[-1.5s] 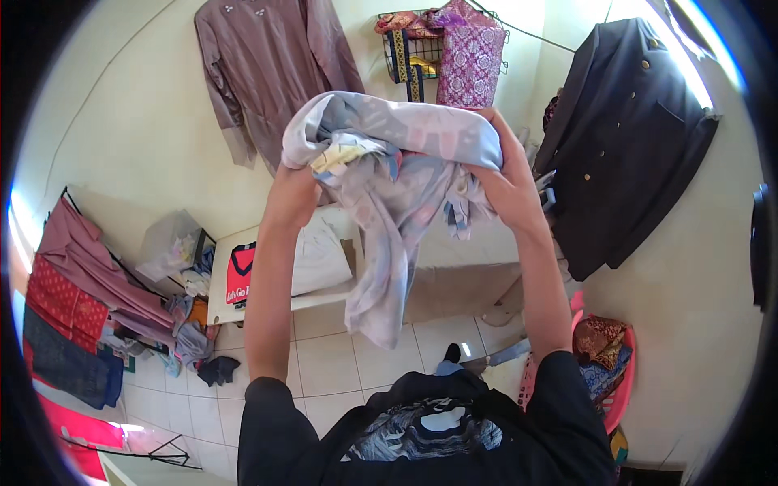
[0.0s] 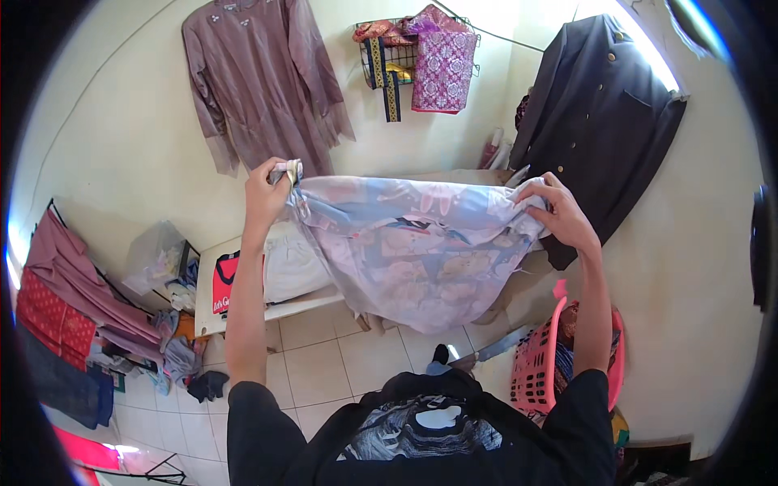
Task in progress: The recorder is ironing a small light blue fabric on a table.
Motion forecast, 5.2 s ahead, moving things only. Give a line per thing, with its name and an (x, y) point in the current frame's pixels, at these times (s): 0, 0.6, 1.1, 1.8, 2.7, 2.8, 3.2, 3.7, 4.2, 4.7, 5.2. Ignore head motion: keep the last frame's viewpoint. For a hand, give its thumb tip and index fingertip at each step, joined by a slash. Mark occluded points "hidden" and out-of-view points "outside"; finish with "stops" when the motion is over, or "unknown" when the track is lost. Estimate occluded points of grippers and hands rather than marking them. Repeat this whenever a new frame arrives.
light blue cartoon-print shirt: (413, 243) (423, 266) (455, 249) (431, 206) (428, 230) (429, 226) (431, 225) (430, 230) (425, 226) (417, 236) (425, 226)
left hand: (284, 174)/(286, 169) (304, 253)/(317, 222) (308, 232)/(315, 230) (344, 177)/(343, 184) (366, 193)/(360, 188) (378, 193)/(375, 186) (393, 202)/(394, 190) (390, 196)/(390, 184) (360, 204)/(355, 190) (322, 217)/(315, 215) (374, 223)/(371, 210)
right hand: (535, 222)/(524, 202) (550, 244)/(557, 209) (570, 197)/(566, 197) (497, 156)/(500, 159) (473, 195)/(479, 183) (470, 199)/(474, 180) (499, 173)/(498, 168) (469, 196)/(471, 183) (455, 205)/(455, 192) (451, 207)/(450, 196) (466, 217)/(468, 204)

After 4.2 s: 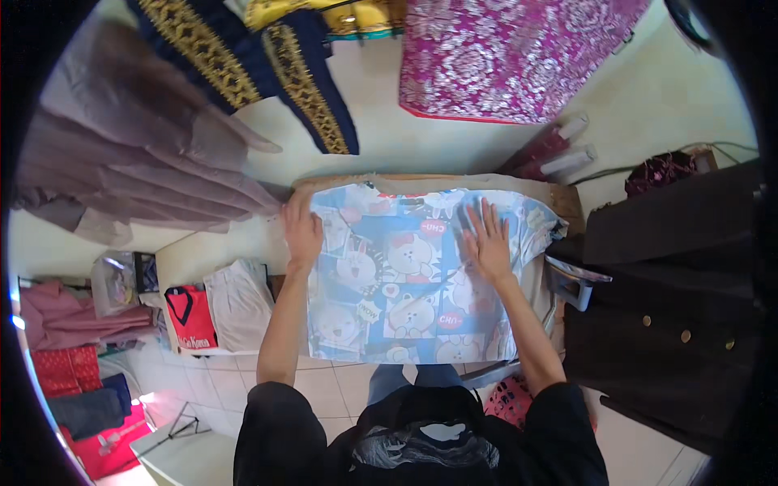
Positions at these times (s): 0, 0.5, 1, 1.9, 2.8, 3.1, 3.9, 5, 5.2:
blue and silver clothes iron: (575, 281) (575, 281) (575, 281) (575, 281) (575, 281) (577, 283) (466, 320) (483, 287) (454, 293)
left hand: (315, 217)/(308, 192) (266, 229)/(258, 223) (335, 255)/(331, 230) (356, 267)/(347, 241) (389, 282)/(390, 255) (392, 282)/(385, 253) (389, 279)/(371, 249) (433, 232)/(441, 204) (425, 227)/(437, 203)
right hand: (468, 237)/(473, 210) (461, 242)/(464, 217) (478, 266)/(488, 241) (512, 300)/(524, 291) (523, 319)/(527, 318) (572, 282)/(581, 279) (467, 299)/(485, 303) (482, 275)/(498, 277) (459, 285)/(474, 278)

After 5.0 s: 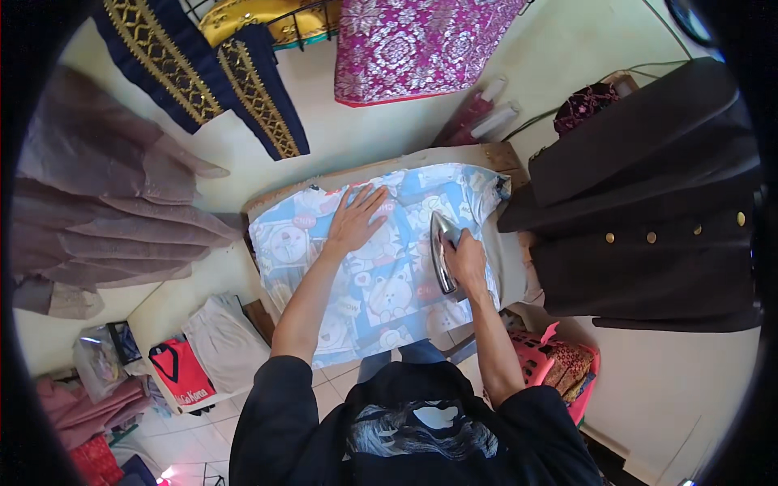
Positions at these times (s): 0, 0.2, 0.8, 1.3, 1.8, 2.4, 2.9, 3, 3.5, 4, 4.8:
light blue cartoon-print shirt: (377, 261) (377, 261) (368, 263) (373, 258) (372, 259) (372, 259) (365, 261) (365, 263) (365, 263) (358, 263) (354, 262)
blue and silver clothes iron: (446, 253) (422, 266) (378, 269) (357, 263) (337, 251) (322, 251) (300, 263) (299, 259) (301, 290) (278, 265) (304, 242)
left hand: (384, 218)/(385, 191) (376, 216)/(381, 191) (251, 257)/(242, 259) (246, 257)/(247, 256) (244, 255)/(245, 253) (245, 256)/(245, 256) (242, 259)/(245, 259) (244, 258)/(246, 258) (245, 261)/(243, 263) (248, 277)/(244, 267) (243, 267)/(234, 253)
right hand: (442, 244)/(457, 243) (423, 260)/(434, 249) (383, 258)/(393, 244) (357, 248)/(366, 234) (334, 238)/(343, 224) (314, 239)/(322, 224) (294, 251)/(298, 235) (293, 250)/(297, 234) (305, 286)/(299, 271) (275, 255)/(279, 237) (298, 232)/(309, 218)

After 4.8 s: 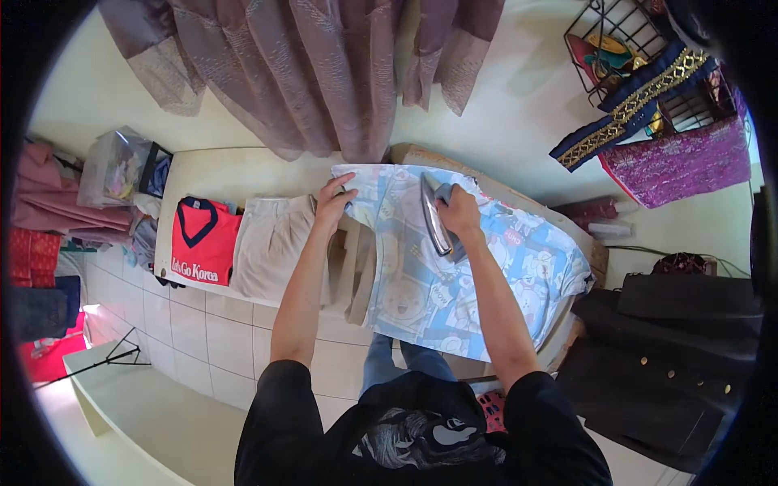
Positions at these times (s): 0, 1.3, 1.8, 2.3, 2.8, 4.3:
blue and silver clothes iron: (440, 216) (420, 265) (420, 264) (414, 265) (412, 287) (407, 303)
left hand: (356, 194)/(354, 176) (372, 250)/(367, 247) (369, 244)/(366, 243) (364, 249)/(366, 246) (368, 265)/(363, 259) (356, 301)/(356, 300)
right hand: (433, 204)/(448, 199) (419, 259)/(430, 245) (418, 258)/(430, 244) (413, 259)/(420, 240) (412, 286)/(417, 267) (405, 309)/(407, 289)

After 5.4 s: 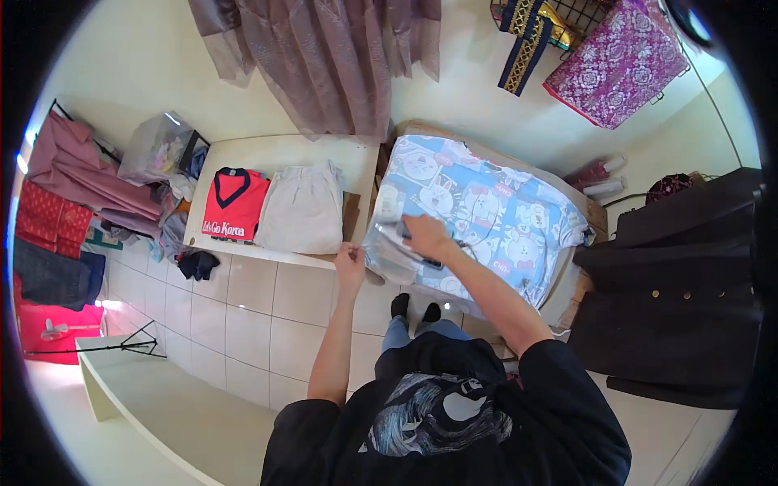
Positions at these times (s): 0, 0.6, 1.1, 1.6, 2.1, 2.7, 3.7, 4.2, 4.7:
blue and silver clothes iron: (407, 241) (470, 237) (458, 282) (507, 291) (515, 270) (503, 260) (549, 239) (554, 224) (558, 234)
left hand: (362, 248)/(358, 249) (384, 265)/(372, 265) (392, 272)/(381, 270) (394, 267)/(388, 266) (445, 289)/(439, 231) (464, 251)/(461, 217) (516, 212)/(524, 194) (522, 218)/(529, 188) (543, 198)/(548, 194)
right hand: (405, 243)/(408, 226) (467, 229)/(478, 220) (456, 287)/(456, 268) (503, 290)/(514, 276) (513, 260)/(523, 261) (498, 249)/(506, 246) (538, 233)/(539, 233) (547, 218)/(552, 218) (547, 235)/(555, 234)

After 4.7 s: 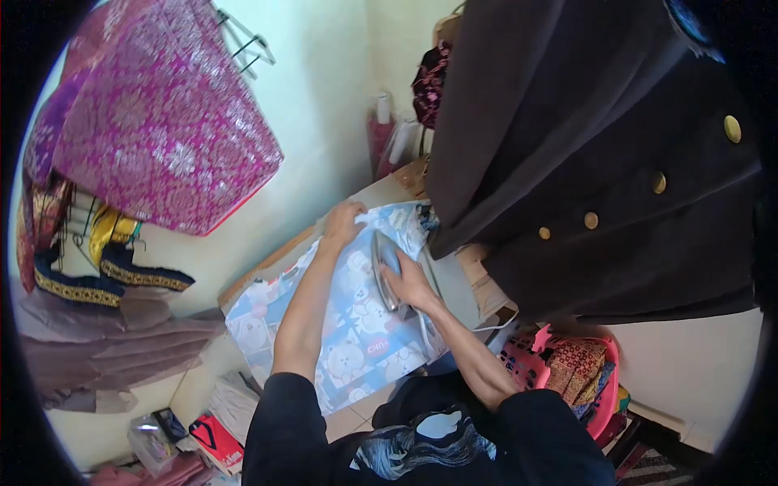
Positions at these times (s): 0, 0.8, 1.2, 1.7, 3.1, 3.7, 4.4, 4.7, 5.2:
blue and silver clothes iron: (389, 270) (498, 284) (495, 293) (495, 294) (495, 294) (496, 293) (412, 259) (428, 246) (411, 236)
left hand: (362, 223)/(363, 214) (404, 210)/(403, 204) (404, 196)/(403, 185) (417, 200)/(416, 189) (410, 208)/(408, 197) (388, 216)/(385, 209) (395, 251)/(383, 209) stops
right hand: (389, 266)/(398, 250) (496, 291)/(502, 282) (496, 318)/(500, 307) (458, 354)/(462, 345) (415, 285)/(419, 278) (503, 322)/(518, 313) (416, 250)/(431, 246) (429, 236)/(443, 232) (415, 225)/(429, 220)

